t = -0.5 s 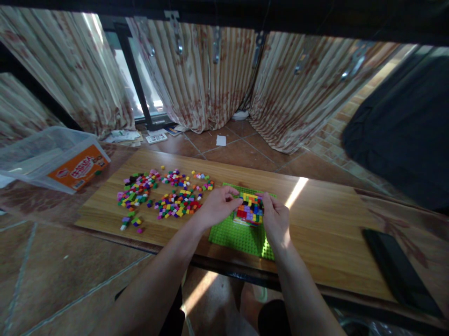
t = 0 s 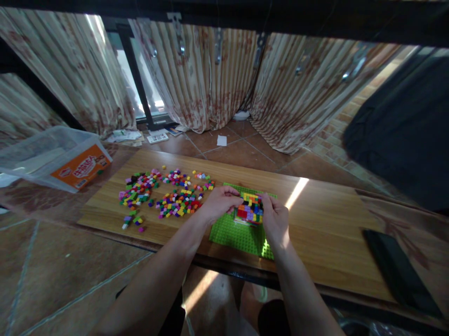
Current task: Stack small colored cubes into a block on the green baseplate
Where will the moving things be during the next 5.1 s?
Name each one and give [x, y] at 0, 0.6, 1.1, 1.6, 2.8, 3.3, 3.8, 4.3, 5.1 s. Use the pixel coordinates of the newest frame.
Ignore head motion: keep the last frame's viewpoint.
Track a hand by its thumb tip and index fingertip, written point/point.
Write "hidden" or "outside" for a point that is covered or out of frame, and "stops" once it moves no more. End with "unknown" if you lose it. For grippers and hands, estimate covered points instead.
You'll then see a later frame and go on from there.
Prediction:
left hand: [243, 202]/[240, 198] [211, 183]/[211, 184] [201, 192]/[204, 187] [207, 187]/[207, 188] [248, 192]/[252, 188] [250, 197]/[250, 192] [257, 199]/[253, 193] [256, 201]/[255, 194] [207, 189]/[212, 185]
right hand: [264, 193]/[254, 197] [266, 194]/[256, 198] [265, 194]/[256, 198] [268, 193]/[258, 196] [270, 203]/[264, 198] [264, 204]/[259, 199] [267, 200]/[266, 195] [263, 199]/[261, 196] [271, 196]/[266, 198]

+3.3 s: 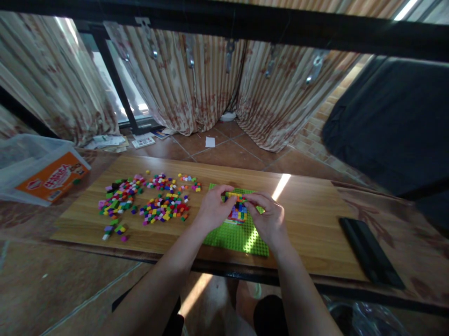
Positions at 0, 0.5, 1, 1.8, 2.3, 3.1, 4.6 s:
left hand: [234, 197]/[235, 192] [241, 198]/[238, 192] [241, 199]/[240, 193] [194, 191]/[199, 188] [195, 192]/[199, 188] [203, 190]/[206, 189] [235, 198]/[233, 199]
right hand: [248, 202]/[242, 198] [251, 198]/[250, 193] [246, 197]/[246, 195] [254, 194]/[251, 196] [253, 194]/[250, 196] [252, 194]/[250, 194] [234, 205]/[230, 201]

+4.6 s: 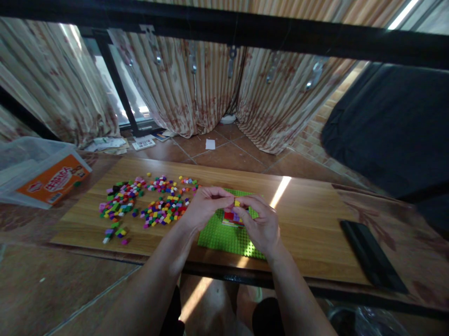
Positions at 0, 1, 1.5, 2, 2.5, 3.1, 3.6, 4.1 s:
left hand: [237, 201]/[235, 202] [228, 193]/[228, 192] [229, 194]/[229, 194] [230, 195]/[230, 194] [232, 196]/[231, 196] [232, 194]/[231, 196] [232, 194]/[232, 193] [237, 198]/[238, 201]
right hand: [236, 208]/[232, 204] [250, 209]/[245, 204] [249, 208]/[247, 207] [245, 201]/[243, 198] [242, 202]/[242, 198] [243, 203]/[242, 198] [255, 194]/[253, 193] [239, 203]/[235, 197]

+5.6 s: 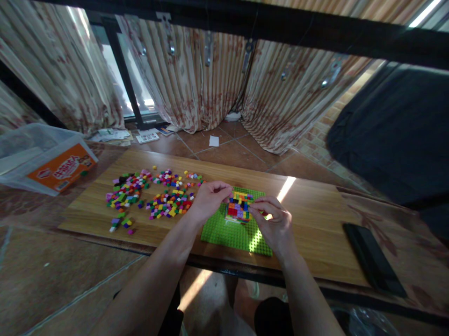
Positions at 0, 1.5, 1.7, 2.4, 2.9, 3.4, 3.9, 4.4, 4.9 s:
small magenta brick: hidden [255, 200] [263, 199] [264, 201] [260, 203] [253, 204] [253, 206] [251, 206] hidden
left hand: [236, 190]/[235, 194] [247, 192]/[248, 199] [235, 184]/[234, 188] [233, 188]/[235, 191] stops
right hand: [252, 207]/[249, 210] [256, 206]/[253, 201] [265, 203]/[260, 201] [268, 206]/[264, 202] [261, 206]/[259, 202] [253, 207]/[252, 204] [252, 208]/[252, 206] [250, 207]/[251, 206] [255, 204]/[256, 204]

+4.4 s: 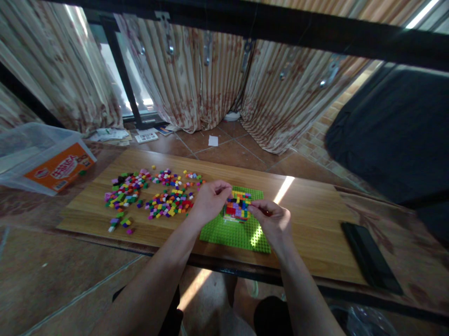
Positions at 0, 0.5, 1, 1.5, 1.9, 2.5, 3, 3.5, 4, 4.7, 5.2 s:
small white brick: hidden hidden hidden hidden hidden hidden hidden hidden [257, 199] [248, 207] hidden
left hand: [232, 190]/[234, 192] [232, 191]/[234, 192] [232, 190]/[233, 193] [216, 181]/[218, 183] [190, 190]/[192, 193] [191, 197]/[194, 198] [238, 196]/[237, 191] [248, 202]/[244, 198] [243, 196]/[239, 198] [232, 191]/[229, 193] [231, 191]/[228, 193]
right hand: [249, 207]/[250, 206] [254, 203]/[255, 203] [249, 201]/[250, 200] [249, 201]/[250, 200] [248, 202]/[249, 201] [262, 197]/[257, 200] [249, 206]/[249, 200] [245, 207]/[244, 200] [259, 204]/[255, 199] [250, 210]/[247, 210] [257, 203]/[255, 202]

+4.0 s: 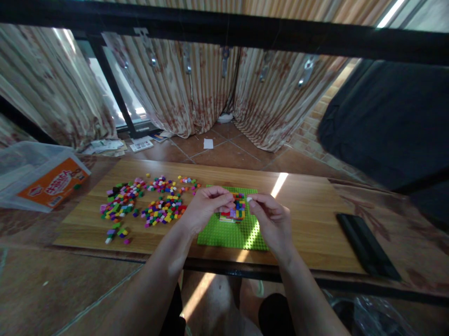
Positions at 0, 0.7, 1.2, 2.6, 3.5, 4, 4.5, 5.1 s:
small white brick: [249, 199] [242, 208] hidden hidden hidden hidden hidden hidden
small purple brick: hidden hidden hidden hidden [251, 200] [243, 207] stops
left hand: [234, 197]/[232, 199] [225, 193]/[223, 195] [224, 193]/[221, 195] [223, 191]/[222, 191] [238, 196]/[239, 192] [221, 193]/[222, 191] stops
right hand: [251, 203]/[247, 199] [244, 210]/[241, 210] [250, 203]/[249, 202] [249, 198]/[247, 199] [252, 205]/[250, 201] [245, 210]/[241, 208] [246, 207]/[243, 205] [242, 212]/[243, 209]

